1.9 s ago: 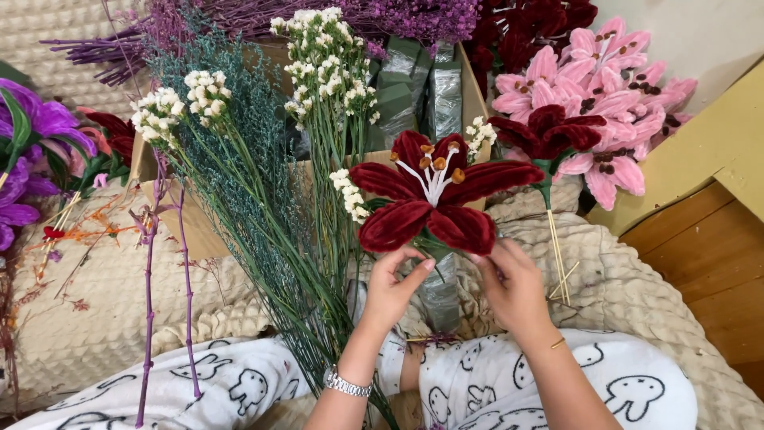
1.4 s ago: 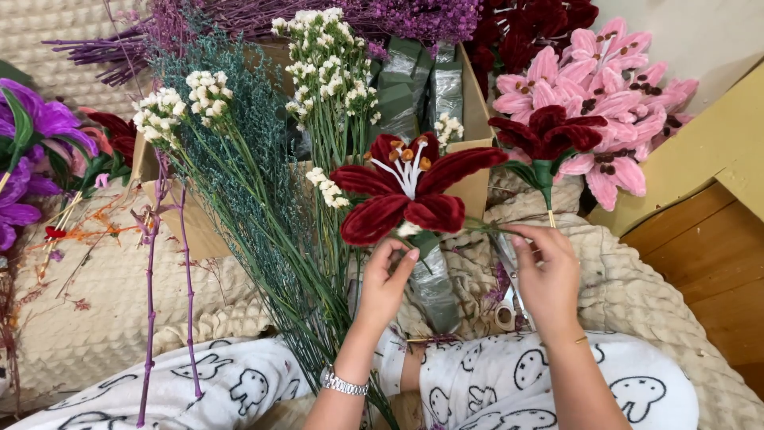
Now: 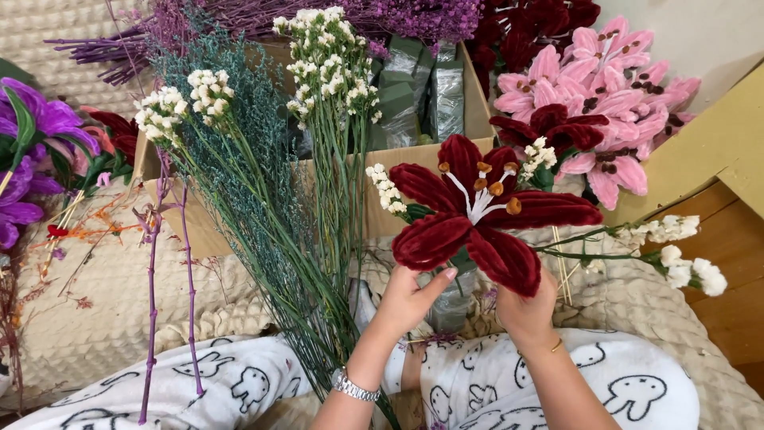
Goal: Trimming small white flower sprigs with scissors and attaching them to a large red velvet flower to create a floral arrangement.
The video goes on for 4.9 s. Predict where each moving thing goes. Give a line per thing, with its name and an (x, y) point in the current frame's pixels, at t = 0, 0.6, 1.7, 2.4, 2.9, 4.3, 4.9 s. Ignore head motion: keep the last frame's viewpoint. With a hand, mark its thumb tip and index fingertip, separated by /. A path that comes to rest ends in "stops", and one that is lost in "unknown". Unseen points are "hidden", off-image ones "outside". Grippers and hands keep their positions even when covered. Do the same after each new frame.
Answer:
red velvet lily on a green foam block: (474, 217) (473, 218) (469, 215) (464, 211) (446, 203) (463, 170) (459, 170)
small white flower sprig: (387, 191) (388, 191) (387, 189) (383, 185) (374, 179) (396, 180) (409, 202)
branched white flower sprig: (668, 248) (660, 232) (601, 208) (627, 233) (583, 202) (612, 216) (565, 161)
left hand: (458, 272)/(455, 263) (457, 271)/(456, 261) (456, 270)/(452, 263) (452, 268)/(449, 261) (439, 263)/(433, 259) stops
right hand: (496, 260)/(498, 251) (496, 258)/(500, 251) (475, 255)/(483, 245) (472, 265)/(477, 255) (466, 258)/(465, 249) (496, 237)/(497, 231) (464, 216)/(467, 211)

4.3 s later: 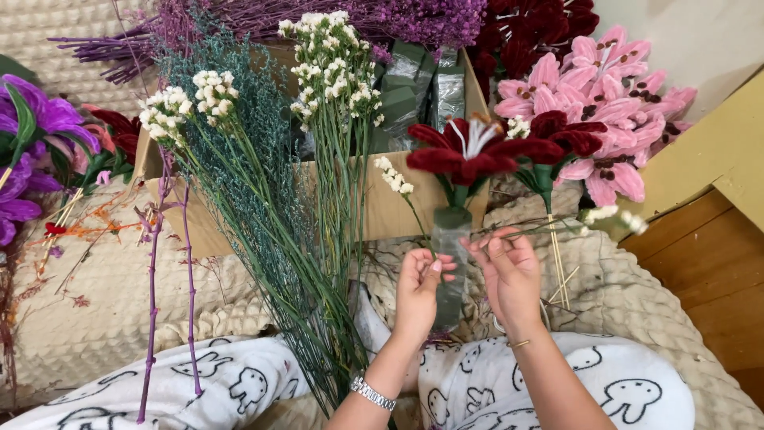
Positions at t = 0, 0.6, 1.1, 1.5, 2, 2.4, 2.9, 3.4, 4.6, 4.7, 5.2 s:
red velvet lily on a green foam block: (463, 173) (459, 172) (456, 170) (457, 169) (453, 178) (456, 189) (483, 207) (485, 208) (481, 208) stops
small white flower sprig: (398, 182) (409, 204) (406, 210) (392, 156) (382, 179) (371, 193) (395, 200) (394, 200) (392, 197) stops
branched white flower sprig: (609, 220) (563, 165) (600, 189) (547, 173) (640, 188) (633, 215) (601, 235) (593, 229) (581, 220) (581, 220) (567, 219)
left hand: (435, 262)/(436, 257) (437, 267)/(436, 263) (436, 268)/(435, 265) (441, 232)/(422, 223) (450, 240)/(430, 224) (454, 256)/(430, 236) (468, 269)/(442, 244) stops
right hand: (495, 239)/(496, 233) (464, 218)/(467, 213) (476, 207)/(472, 205) (463, 220)/(464, 206) (492, 211)/(492, 208) (497, 245)/(505, 237) (483, 246)/(492, 235) (483, 246)/(490, 239) (476, 250)/(486, 246) stops

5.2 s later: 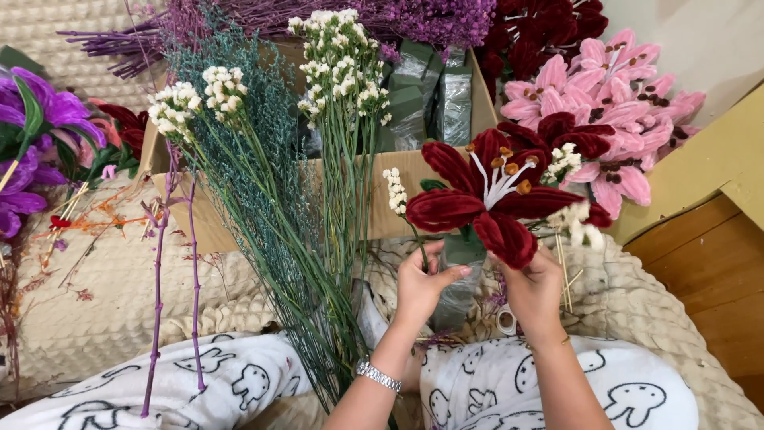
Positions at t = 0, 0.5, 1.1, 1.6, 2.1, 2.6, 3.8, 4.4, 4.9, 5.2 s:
red velvet lily on a green foam block: (485, 209) (485, 210) (486, 212) (488, 211) (488, 211) (489, 212) (488, 208) (468, 216) (462, 220) (484, 202)
small white flower sprig: (396, 195) (396, 195) (396, 197) (399, 193) (400, 195) (401, 195) (346, 207) (377, 297) (368, 274) (345, 185)
branched white flower sprig: (575, 223) (583, 220) (567, 216) (566, 220) (563, 217) (560, 217) (552, 211) (526, 228) (521, 232) (554, 187)
left hand: (470, 272)/(446, 246) (470, 272)/(447, 246) (470, 273)/(447, 247) (470, 273)/(447, 247) (470, 274)/(448, 247) (470, 274)/(448, 247) (405, 240)/(414, 223) (450, 261)/(443, 252) (446, 254)/(443, 250) (433, 252)/(425, 237)
right hand: (483, 252)/(493, 245) (489, 248)/(492, 256) (485, 248)/(491, 244) (489, 249)/(493, 240) (485, 246)/(485, 258) (486, 245)/(489, 242) (467, 262)/(486, 269) (443, 271)/(463, 243) (441, 274)/(459, 247) (457, 252)/(483, 220)

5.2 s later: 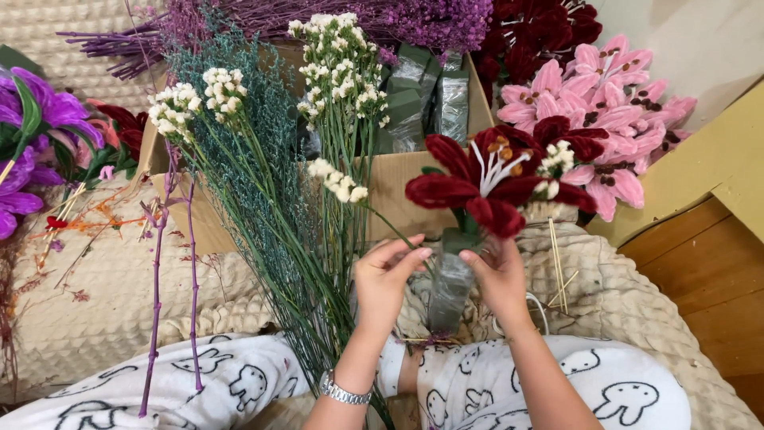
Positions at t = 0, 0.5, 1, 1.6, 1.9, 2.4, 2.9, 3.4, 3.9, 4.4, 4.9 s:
red velvet lily on a green foam block: (480, 203) (457, 174) (457, 174) (457, 174) (457, 174) (457, 174) (446, 196) (430, 214) (427, 218) (430, 215) (433, 215)
small white flower sprig: (343, 185) (329, 204) (463, 308) (360, 292) (340, 218) (367, 199) (340, 234) (369, 242) (378, 236) (368, 256) (387, 229)
branched white flower sprig: (548, 188) (510, 162) (510, 162) (510, 162) (510, 162) (510, 162) (497, 173) (481, 208) (476, 215) (479, 210) (484, 210)
left hand: (430, 251)/(422, 237) (421, 248)/(415, 240) (445, 268)/(442, 265) (449, 266)/(444, 261) (447, 271)/(443, 261) (412, 293)/(411, 273) (407, 258)/(411, 251) (422, 263)/(415, 266) (416, 267)/(414, 265) (427, 262)/(424, 258) (427, 263)/(422, 263)
right hand: (453, 252)/(479, 220) (438, 261)/(440, 248) (435, 277)/(435, 270) (449, 267)/(444, 270) (450, 277)/(446, 281) (465, 272)/(467, 269) (439, 273)/(448, 244) (430, 290)/(435, 249) stops

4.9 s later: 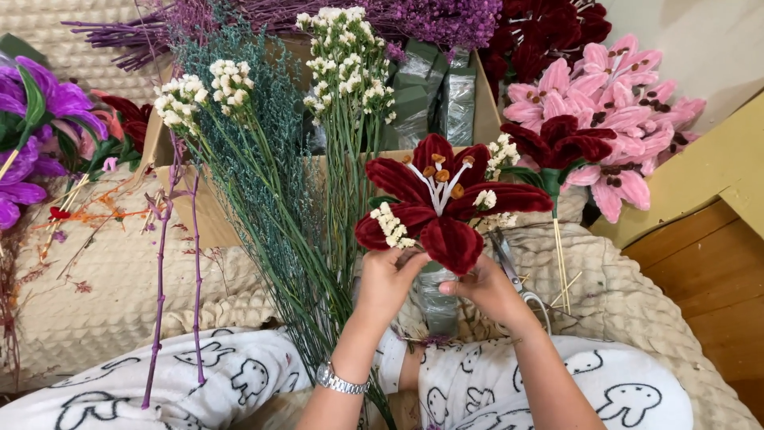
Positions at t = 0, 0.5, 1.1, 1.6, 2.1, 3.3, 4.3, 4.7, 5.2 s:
red velvet lily on a green foam block: (439, 214) (439, 215) (442, 220) (446, 222) (444, 222) (446, 222) (457, 224) (440, 220) (456, 225)
small white flower sprig: (392, 227) (399, 224) (403, 243) (412, 248) (405, 241) (411, 237) (412, 242) (393, 241) (406, 246)
branched white flower sprig: (491, 210) (490, 214) (498, 220) (503, 226) (500, 226) (501, 228) (510, 244) (482, 238) (500, 255)
left hand: (431, 262)/(426, 262) (428, 264)/(425, 262) (441, 255)/(431, 254) (446, 258)/(435, 247) (448, 258)/(437, 254) (430, 271)/(429, 269) (444, 264)/(430, 243) (435, 261)/(428, 269) (430, 264)/(428, 279)
right hand: (432, 288)/(440, 249) (434, 290)/(441, 250) (434, 295)/(449, 252) (427, 298)/(456, 247) (429, 296)/(451, 247) (438, 299)/(450, 253) (448, 287)/(459, 275) (436, 286)/(445, 262) (466, 272)/(478, 260)

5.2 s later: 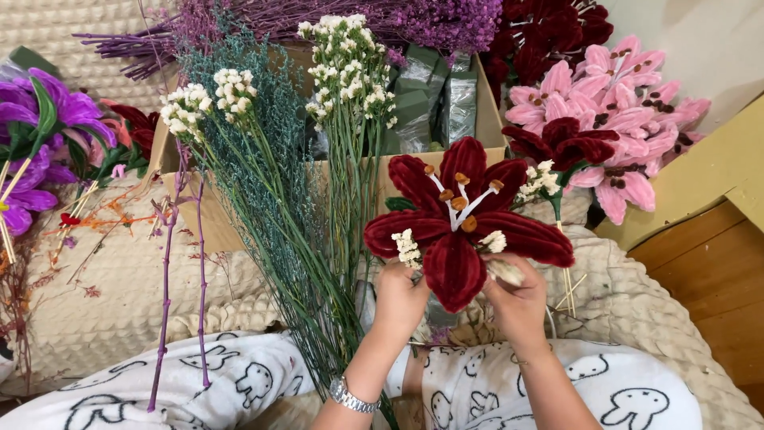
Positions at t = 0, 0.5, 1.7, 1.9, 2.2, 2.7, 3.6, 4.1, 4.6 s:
small white flower sprig: (407, 248) (412, 250) (418, 255) (418, 255) (416, 254) (423, 249) stops
branched white flower sprig: (499, 257) (510, 253) (516, 271) (521, 269) (518, 263) (522, 257) stops
left hand: (432, 266)/(429, 281) (437, 266)/(428, 289) (445, 270)/(434, 291) (444, 271)/(435, 288) (443, 271)/(429, 293) (438, 267)/(419, 296) (435, 270)/(433, 276) stops
right hand: (468, 274)/(479, 262) (477, 263)/(484, 252) (502, 271)/(522, 245) (500, 270)/(525, 246) (502, 275)/(509, 250) (476, 274)/(474, 280) (456, 293)/(471, 287) (456, 295)/(468, 284) (463, 287)/(475, 287)

